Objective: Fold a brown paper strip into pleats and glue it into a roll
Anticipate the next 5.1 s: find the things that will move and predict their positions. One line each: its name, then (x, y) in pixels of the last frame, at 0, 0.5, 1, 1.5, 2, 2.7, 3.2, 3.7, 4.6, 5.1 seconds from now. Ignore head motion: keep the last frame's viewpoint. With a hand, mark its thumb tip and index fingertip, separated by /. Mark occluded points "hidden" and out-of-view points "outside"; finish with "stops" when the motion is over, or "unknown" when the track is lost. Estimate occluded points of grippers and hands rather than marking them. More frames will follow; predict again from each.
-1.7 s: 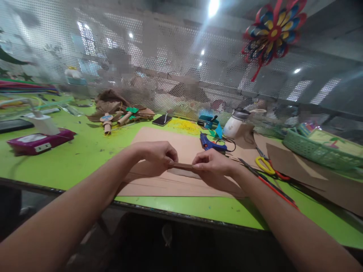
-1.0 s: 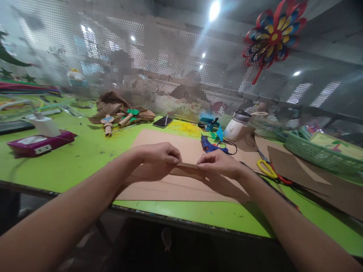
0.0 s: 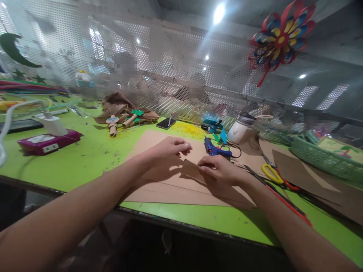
left hand: (193, 150)/(193, 155) (192, 171)/(189, 173) (195, 172)/(193, 174) (196, 172)/(193, 175) (193, 170)/(189, 173) (180, 173)/(186, 174) (187, 173)/(185, 176) (183, 173)/(189, 173) (197, 167)/(187, 175) (200, 171)/(197, 173)
right hand: (201, 169)/(199, 171) (196, 171)/(195, 176) (198, 174)/(195, 177) (197, 176)/(196, 176) (200, 174)/(204, 179) (207, 179)/(204, 179) (206, 179)/(206, 180) (203, 181)/(203, 181) (205, 172)/(197, 161) (202, 168)/(200, 173)

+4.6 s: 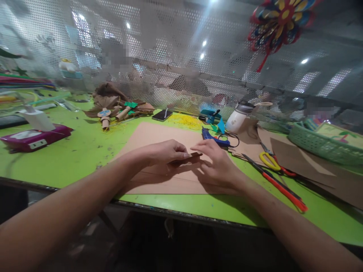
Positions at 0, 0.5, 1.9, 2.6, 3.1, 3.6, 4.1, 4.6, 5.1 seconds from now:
brown pleated paper strip: (188, 158) (194, 160) (193, 164) (191, 160) (192, 158) (205, 157) (202, 159) (188, 161) (188, 165)
left hand: (192, 158)/(183, 166) (195, 162)/(193, 164) (184, 164)/(185, 165) (179, 156)/(178, 161) (186, 159)/(184, 161) (191, 159)/(193, 162) (194, 155)/(197, 157) (188, 161)/(188, 163) (187, 163)/(185, 167)
right hand: (201, 162)/(192, 152) (198, 158)/(196, 164) (201, 163)/(201, 167) (202, 160)/(207, 164) (203, 152)/(206, 160) (209, 164)/(198, 148) (204, 164)/(199, 163) (192, 163)/(192, 169) (194, 166)/(193, 172)

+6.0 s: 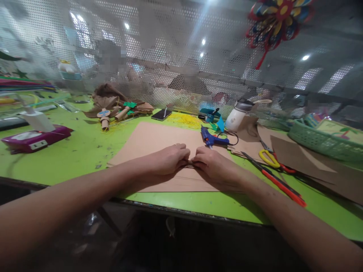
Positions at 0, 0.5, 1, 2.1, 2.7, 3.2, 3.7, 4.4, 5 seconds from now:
brown pleated paper strip: (190, 163) (190, 163) (191, 163) (189, 164) (190, 165) (185, 161) (186, 158) (196, 156) (203, 153)
left hand: (190, 161)/(186, 164) (185, 163)/(186, 166) (184, 165)/(189, 168) (187, 164)/(184, 167) (186, 168)/(188, 168) (189, 156)/(187, 163) (197, 152)/(186, 173) (200, 156)/(196, 163) (195, 156)/(198, 159)
right hand: (195, 165)/(193, 168) (199, 168)/(195, 170) (203, 170)/(198, 170) (193, 167)/(200, 170) (198, 169)/(200, 171) (201, 167)/(199, 169) (203, 161)/(195, 156) (202, 152)/(202, 159) (204, 157)/(200, 155)

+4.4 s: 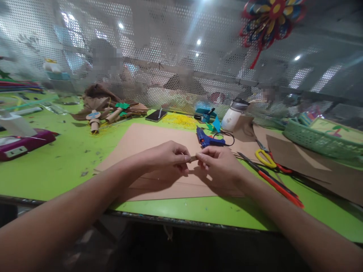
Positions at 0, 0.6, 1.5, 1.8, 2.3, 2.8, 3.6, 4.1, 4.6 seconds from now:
brown pleated paper strip: (191, 159) (199, 156) (194, 157) (195, 154) (189, 166) (191, 150) (179, 138) (177, 132) (174, 128)
left hand: (195, 160)/(191, 167) (191, 160)/(193, 162) (189, 161)/(184, 168) (190, 158)/(176, 165) (195, 165)/(189, 174) (195, 153)/(194, 152) (184, 138)/(180, 141) (181, 133)/(179, 135) (178, 130)/(177, 129)
right hand: (197, 155)/(198, 162) (199, 161)/(195, 159) (203, 156)/(207, 167) (207, 151)/(207, 160) (204, 154)/(209, 163) (210, 141)/(206, 150) (219, 136)/(220, 143) (268, 173)/(270, 176) (259, 175)/(263, 181)

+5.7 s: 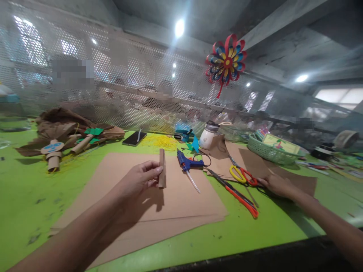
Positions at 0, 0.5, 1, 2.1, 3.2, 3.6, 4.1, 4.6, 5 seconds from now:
brown pleated paper strip: (162, 168) (159, 165) (149, 160) (135, 149) (139, 150) (140, 150) (140, 150) (142, 152) (144, 153)
scissors with yellow and red handles: (239, 173) (237, 171) (255, 167) (175, 182) (178, 184) stops
left hand: (166, 170)/(164, 169) (163, 166)/(161, 166) (153, 160)/(152, 161) (139, 150)/(139, 146) (142, 151)/(142, 145) (141, 151)/(141, 145) (142, 150)/(141, 146) (145, 152)/(144, 145) (146, 154)/(141, 140)
right hand: (258, 178)/(262, 184) (240, 175)/(238, 172) (251, 163)/(245, 169) (175, 196)/(176, 177) (177, 197)/(177, 178) stops

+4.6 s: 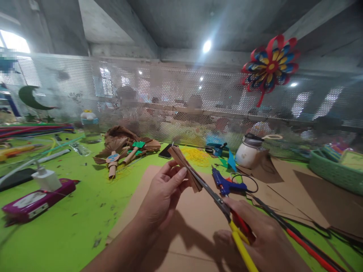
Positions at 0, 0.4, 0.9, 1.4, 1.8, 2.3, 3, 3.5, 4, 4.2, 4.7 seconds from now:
brown pleated paper strip: (185, 169) (187, 170) (188, 171) (190, 173) (190, 173) (194, 177) (193, 177) (197, 181) (201, 184) (202, 184) (205, 188)
left hand: (189, 170)/(187, 162) (190, 172)/(183, 156) (189, 172)/(184, 157) (191, 174)/(185, 159) (191, 174)/(184, 158) (194, 177)/(188, 160) (195, 176)/(189, 159) (200, 182)/(189, 158) (202, 185)/(198, 162) (205, 186)/(198, 160) (207, 191)/(200, 163)

